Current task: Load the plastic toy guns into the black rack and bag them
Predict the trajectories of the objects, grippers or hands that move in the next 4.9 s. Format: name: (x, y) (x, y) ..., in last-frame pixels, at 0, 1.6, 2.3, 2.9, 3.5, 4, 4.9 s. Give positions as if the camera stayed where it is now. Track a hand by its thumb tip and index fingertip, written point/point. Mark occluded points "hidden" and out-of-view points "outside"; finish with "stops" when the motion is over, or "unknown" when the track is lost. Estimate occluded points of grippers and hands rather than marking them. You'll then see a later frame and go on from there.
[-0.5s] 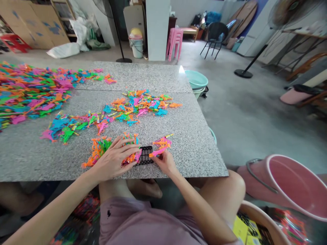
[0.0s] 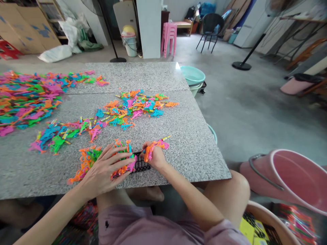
pink toy gun: (149, 152) (132, 157) hidden hidden hidden hidden hidden
orange and pink toy guns: (161, 144) (161, 144) (148, 158) (137, 157) hidden hidden hidden
blue toy gun: (156, 113) (156, 113) (156, 113) (156, 113) (160, 121) (150, 151) (131, 149)
orange toy gun: hidden hidden hidden (155, 105) (164, 111) (169, 118) (169, 118)
left hand: (128, 169)/(135, 161) (129, 169)/(138, 158) (131, 169)/(138, 159) (136, 169)/(138, 161) (133, 170)/(137, 162) stops
right hand: (142, 156)/(141, 151) (143, 152)/(137, 147) (139, 170)/(140, 169) (142, 166)/(141, 161) (167, 121)/(165, 121) (143, 154)/(141, 152) (147, 143)/(141, 141)

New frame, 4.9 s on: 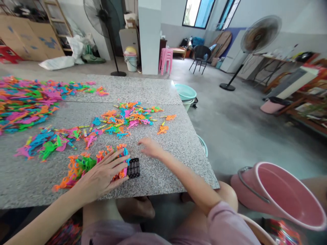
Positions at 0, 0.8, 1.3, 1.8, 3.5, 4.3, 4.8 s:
blue toy gun: (126, 155) (135, 154) (132, 154) (128, 153) (125, 152) (127, 149) (125, 152)
orange toy gun: (163, 129) (163, 129) (163, 129) (167, 134) (125, 173) hidden hidden
orange toy gun: (170, 118) (170, 118) (170, 118) (170, 118) (170, 118) (167, 131) (163, 137)
right hand: (142, 151)/(136, 148) (129, 161)/(130, 158) unknown

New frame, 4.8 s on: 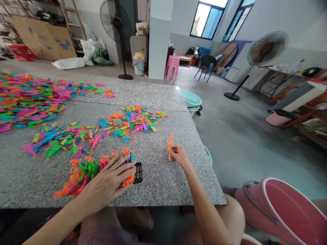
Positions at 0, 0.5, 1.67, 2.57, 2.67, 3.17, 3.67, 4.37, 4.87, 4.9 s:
orange toy gun: (170, 144) (156, 164) (144, 157) (134, 155) (134, 153) hidden hidden hidden hidden hidden
blue and pink toy guns: hidden hidden (147, 129) (149, 129) (154, 130) (143, 165) (134, 173) (132, 174) hidden hidden
green and orange toy guns: hidden hidden hidden hidden hidden hidden (150, 128) (156, 144) (137, 162) (135, 162)
left hand: (131, 181)/(138, 170) (129, 182)/(137, 170) (126, 180)/(135, 170) (128, 178)/(136, 168) (129, 178)/(136, 169) (130, 179)/(136, 169) (134, 181)/(138, 171) (127, 182)/(135, 175) (124, 183)/(133, 177) (124, 183)/(133, 177)
right hand: (167, 151)/(169, 149) (150, 171)/(148, 164) (136, 163)/(135, 157) (155, 130)/(151, 128) (156, 135)/(153, 134) (136, 177)/(136, 177) (140, 172)/(139, 165) (154, 157)/(153, 156) (132, 166)/(129, 165) (132, 166)/(129, 164)

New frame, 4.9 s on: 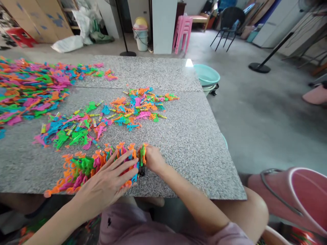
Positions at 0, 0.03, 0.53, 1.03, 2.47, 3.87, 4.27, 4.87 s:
black plastic rack: (141, 170) (140, 170) (139, 166) (138, 167) (139, 169) (107, 175) (107, 175) (138, 172)
green and orange toy guns: (143, 155) (141, 155) (133, 155) hidden hidden hidden hidden hidden
green and orange toy guns: (155, 118) (155, 118) (157, 114) (166, 149) (136, 164) (135, 163) (135, 163) (134, 170)
pink toy gun: (144, 115) (144, 115) (144, 115) (144, 115) (144, 115) (160, 119) (182, 159) (154, 153)
left hand: (130, 178)/(139, 171) (130, 178)/(140, 171) (138, 179)/(139, 171) (137, 179)/(140, 169) (137, 180)/(141, 161) (154, 118)/(152, 120) (179, 155)/(180, 149) (134, 175)/(140, 165)
right hand: (139, 157)/(136, 155) (139, 156)/(136, 154) (164, 118)/(158, 112) (155, 161)/(157, 161) (275, 226)/(275, 222) unknown

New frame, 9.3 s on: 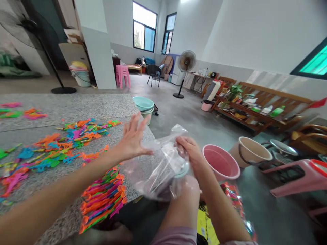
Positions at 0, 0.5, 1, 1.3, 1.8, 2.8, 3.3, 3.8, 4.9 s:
black plastic rack: (104, 194) (104, 194) (104, 194) (104, 194) (104, 194) (104, 194) (104, 194) (104, 194) (107, 201)
clear plastic bag: (161, 165) (177, 145) (189, 167) (196, 172) (181, 155) (185, 183) (196, 189) (149, 153) (101, 149)
left hand: (156, 156)/(149, 130) (162, 130)/(160, 132) unknown
right hand: (176, 136)/(175, 144) (171, 173)/(175, 155) (204, 164)/(202, 170) (203, 162)/(200, 167) (194, 176)/(195, 173) (227, 202)/(204, 196) (213, 177)/(209, 184) (165, 159)/(170, 155) (122, 168)/(122, 165)

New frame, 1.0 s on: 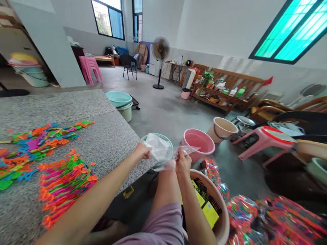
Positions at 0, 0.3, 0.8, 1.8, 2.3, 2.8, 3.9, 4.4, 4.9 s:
black plastic rack: (66, 187) (66, 187) (66, 187) (66, 187) (66, 187) (66, 187) (82, 208) (83, 210) (83, 212)
clear plastic bag: (166, 153) (172, 156) (158, 144) (165, 169) (172, 171) (121, 148) (68, 156) (52, 156) (66, 159)
right hand: (178, 147)/(178, 153) (176, 146)/(175, 151) (172, 161)/(173, 158) (199, 175)/(182, 175) (185, 157)/(184, 164) (138, 150)/(144, 146) (98, 170)/(98, 167) (87, 173)/(91, 171) (96, 171)/(97, 174)

